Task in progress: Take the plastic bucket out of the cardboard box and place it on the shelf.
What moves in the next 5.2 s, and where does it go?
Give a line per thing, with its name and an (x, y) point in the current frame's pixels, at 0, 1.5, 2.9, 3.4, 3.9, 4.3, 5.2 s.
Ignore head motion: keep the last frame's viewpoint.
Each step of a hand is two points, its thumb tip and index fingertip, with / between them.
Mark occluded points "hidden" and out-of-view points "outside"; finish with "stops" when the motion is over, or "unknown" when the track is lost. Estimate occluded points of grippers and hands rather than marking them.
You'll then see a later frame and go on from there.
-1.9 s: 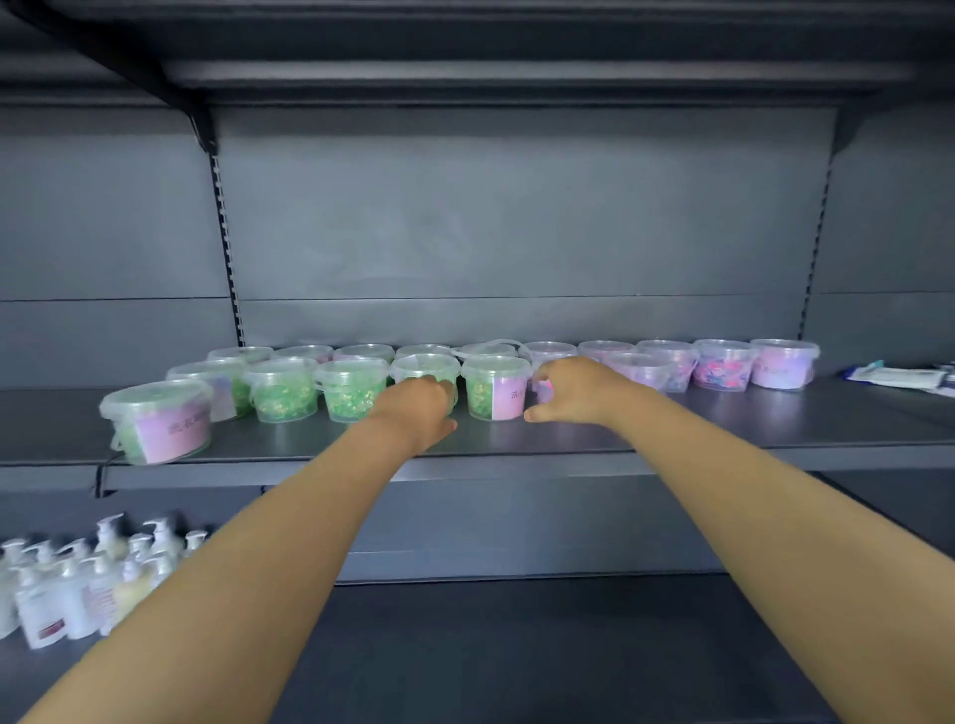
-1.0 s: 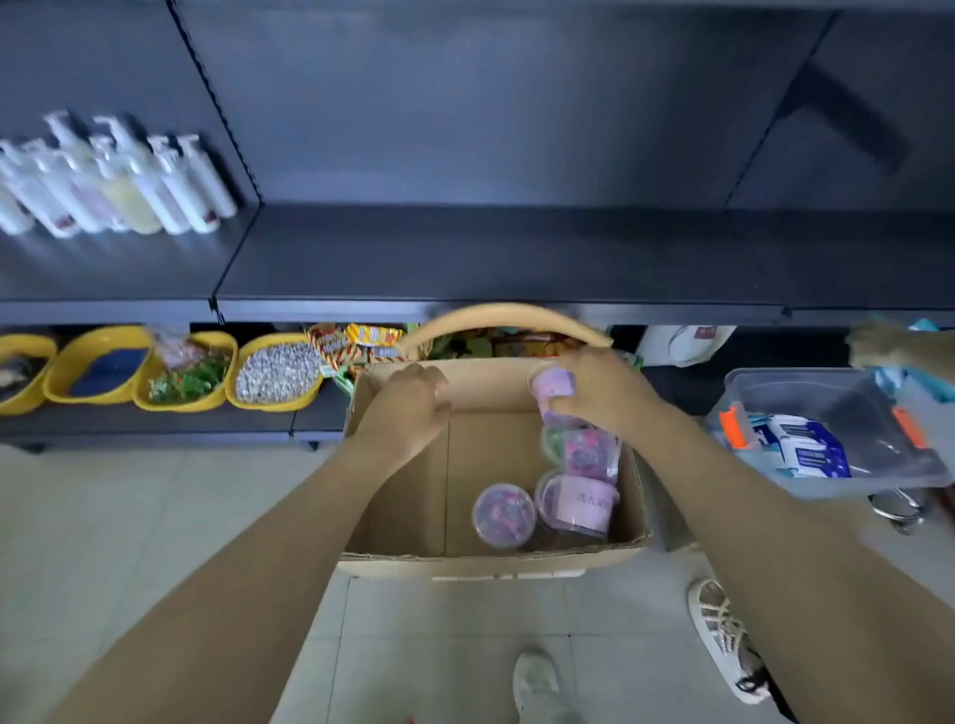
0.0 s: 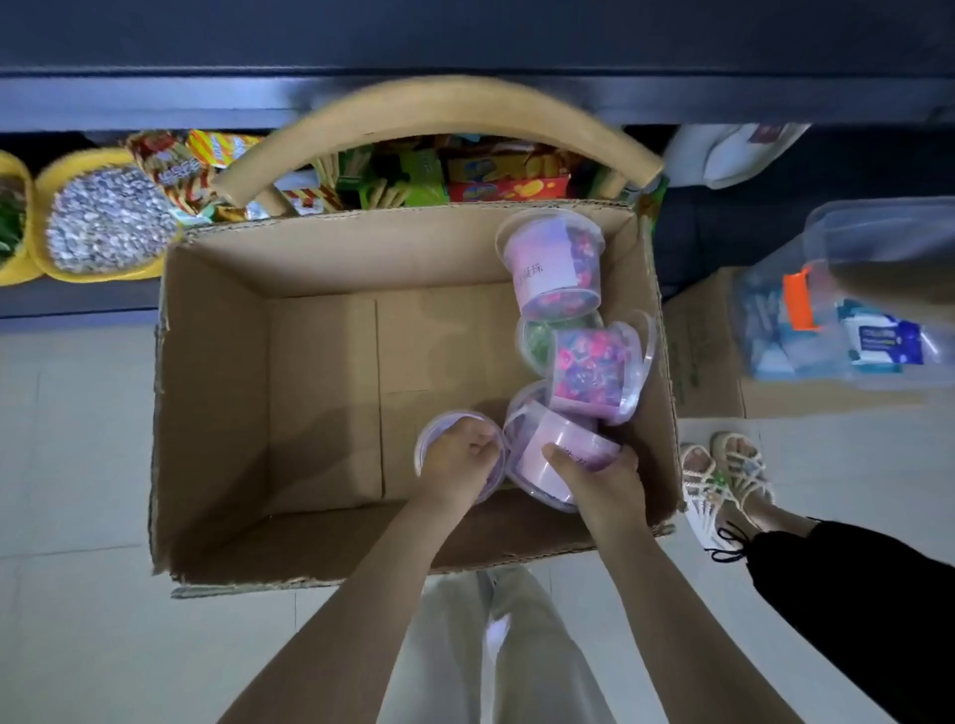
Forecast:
clear bucket of pods with pale pink label: (560, 455) (696, 505) hidden hidden hidden hidden hidden
clear bucket of pink and blue pods: (594, 372) (546, 395) hidden hidden hidden hidden hidden
left hand: (488, 439)/(493, 432) (559, 412)/(518, 375) unknown
right hand: (550, 454)/(605, 450) (664, 490)/(690, 484) unknown

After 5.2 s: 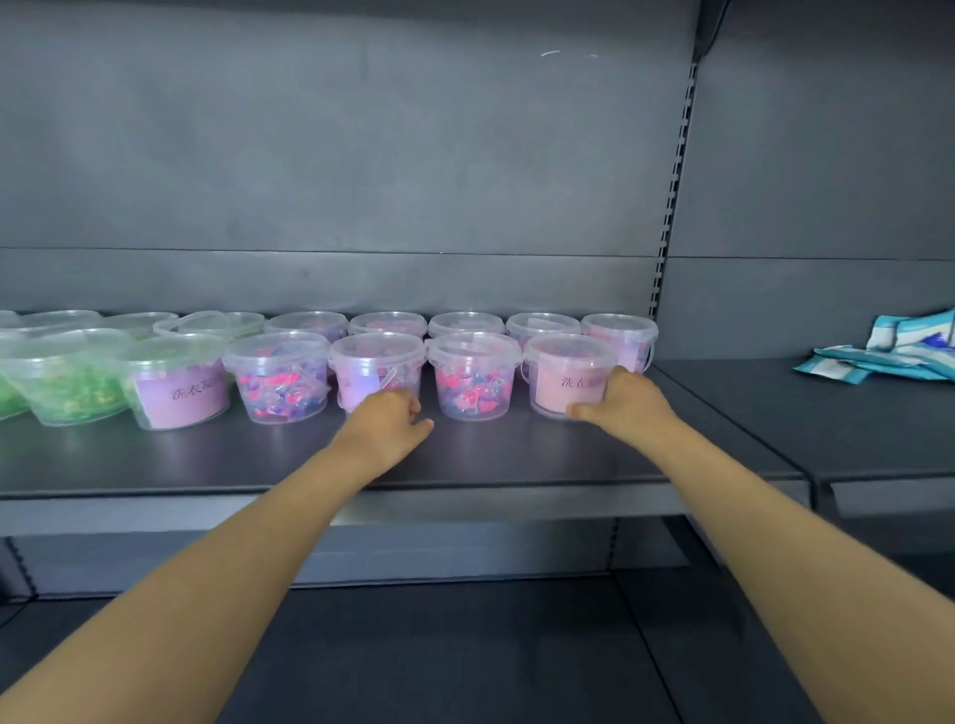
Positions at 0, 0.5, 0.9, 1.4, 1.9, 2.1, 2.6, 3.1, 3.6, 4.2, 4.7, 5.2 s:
left hand: (428, 416)/(415, 412) (86, 541)/(95, 504) outside unknown
right hand: (561, 406)/(596, 385) (448, 564)/(490, 485) outside outside outside outside outside outside outside outside outside outside

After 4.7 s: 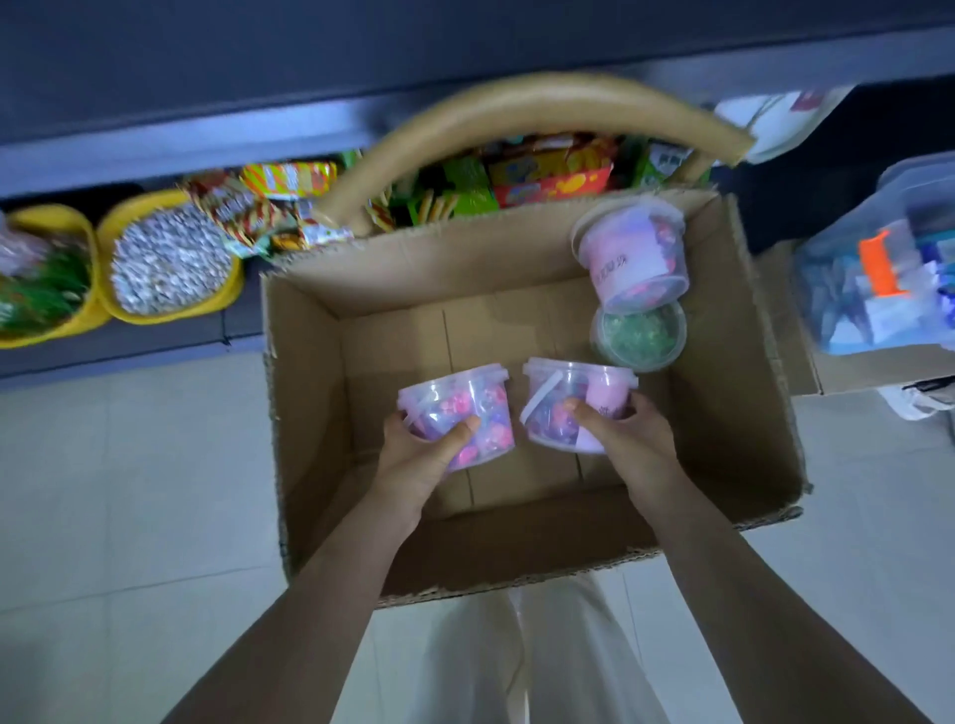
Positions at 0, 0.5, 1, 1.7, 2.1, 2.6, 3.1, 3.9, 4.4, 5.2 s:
clear bucket of pink and blue pods: (460, 417) (298, 281) hidden hidden hidden hidden hidden hidden hidden hidden
clear bucket of pink and blue pods: (577, 405) (780, 175) hidden hidden hidden hidden hidden hidden hidden hidden
left hand: (477, 418)/(439, 402) (373, 324)/(272, 215) unknown
right hand: (563, 402)/(595, 390) (790, 177)/(870, 107) unknown

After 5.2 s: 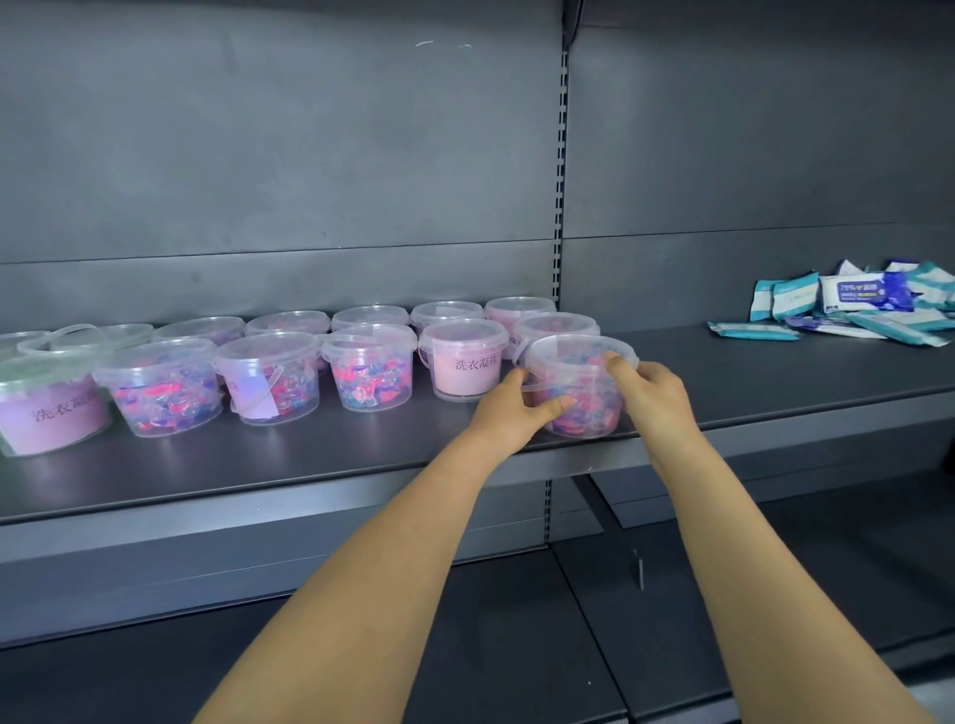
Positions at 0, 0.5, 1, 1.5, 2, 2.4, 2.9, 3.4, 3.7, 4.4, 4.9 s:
clear bucket of pink and blue pods: (577, 385) (579, 379) (599, 372) stops
left hand: (570, 401)/(540, 376) (488, 445)/(476, 431) outside outside outside outside outside outside outside outside outside
right hand: (608, 355)/(610, 370) (568, 433)/(604, 400) outside/(292, 682) outside outside outside outside outside outside outside outside

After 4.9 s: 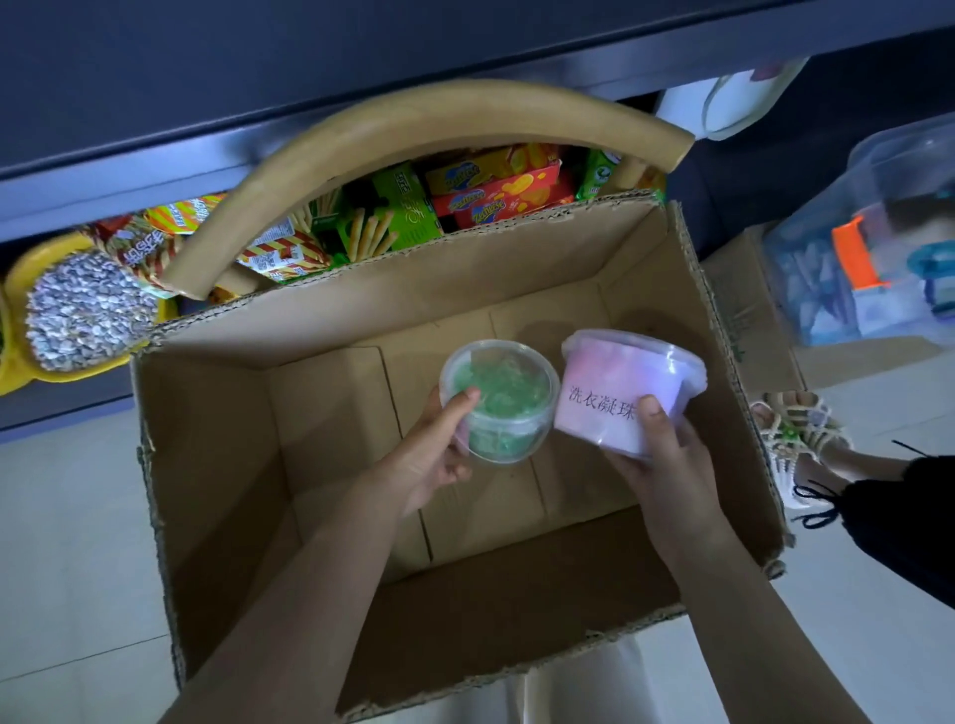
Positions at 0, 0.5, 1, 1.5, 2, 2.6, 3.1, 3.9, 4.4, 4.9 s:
clear bucket with pink-purple printed label: (627, 393) (845, 450) hidden hidden hidden hidden hidden hidden hidden hidden
clear bucket of green pods: (500, 400) (337, 454) hidden hidden hidden hidden hidden hidden hidden hidden
left hand: (481, 391)/(477, 389) (60, 612)/(259, 389) unknown
right hand: (633, 401)/(623, 386) (814, 355)/(735, 319) unknown

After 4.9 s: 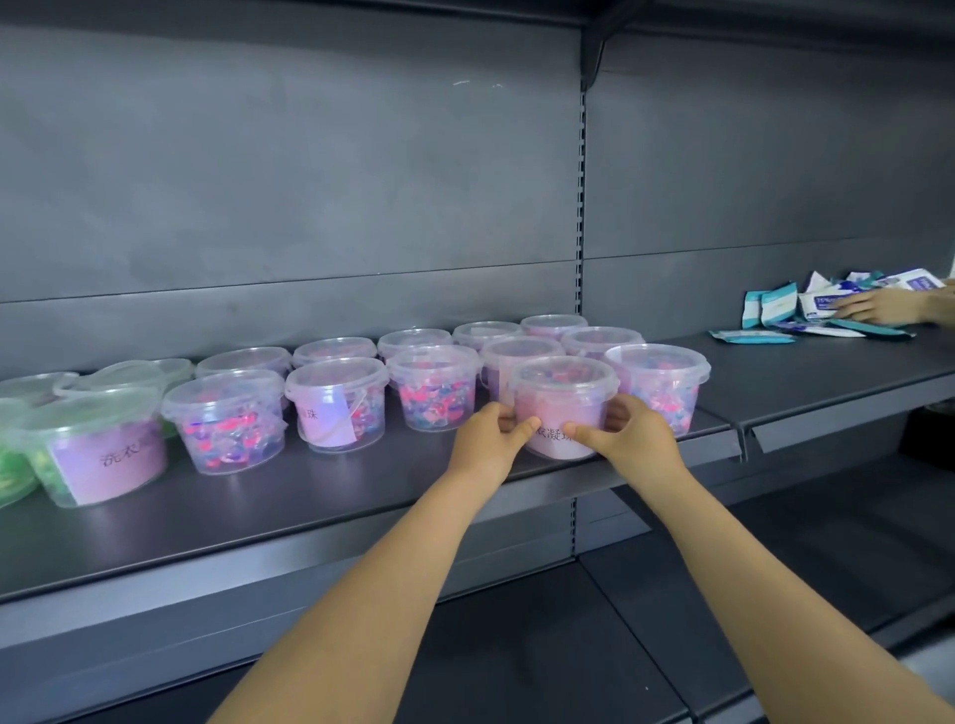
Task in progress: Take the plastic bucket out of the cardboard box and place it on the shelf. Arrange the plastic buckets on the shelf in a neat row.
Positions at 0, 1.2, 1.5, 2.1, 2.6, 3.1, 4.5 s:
clear bucket with pink-purple printed label: (564, 406) (525, 469) (525, 469) hidden hidden hidden hidden
right hand: (561, 427)/(590, 400) outside unknown

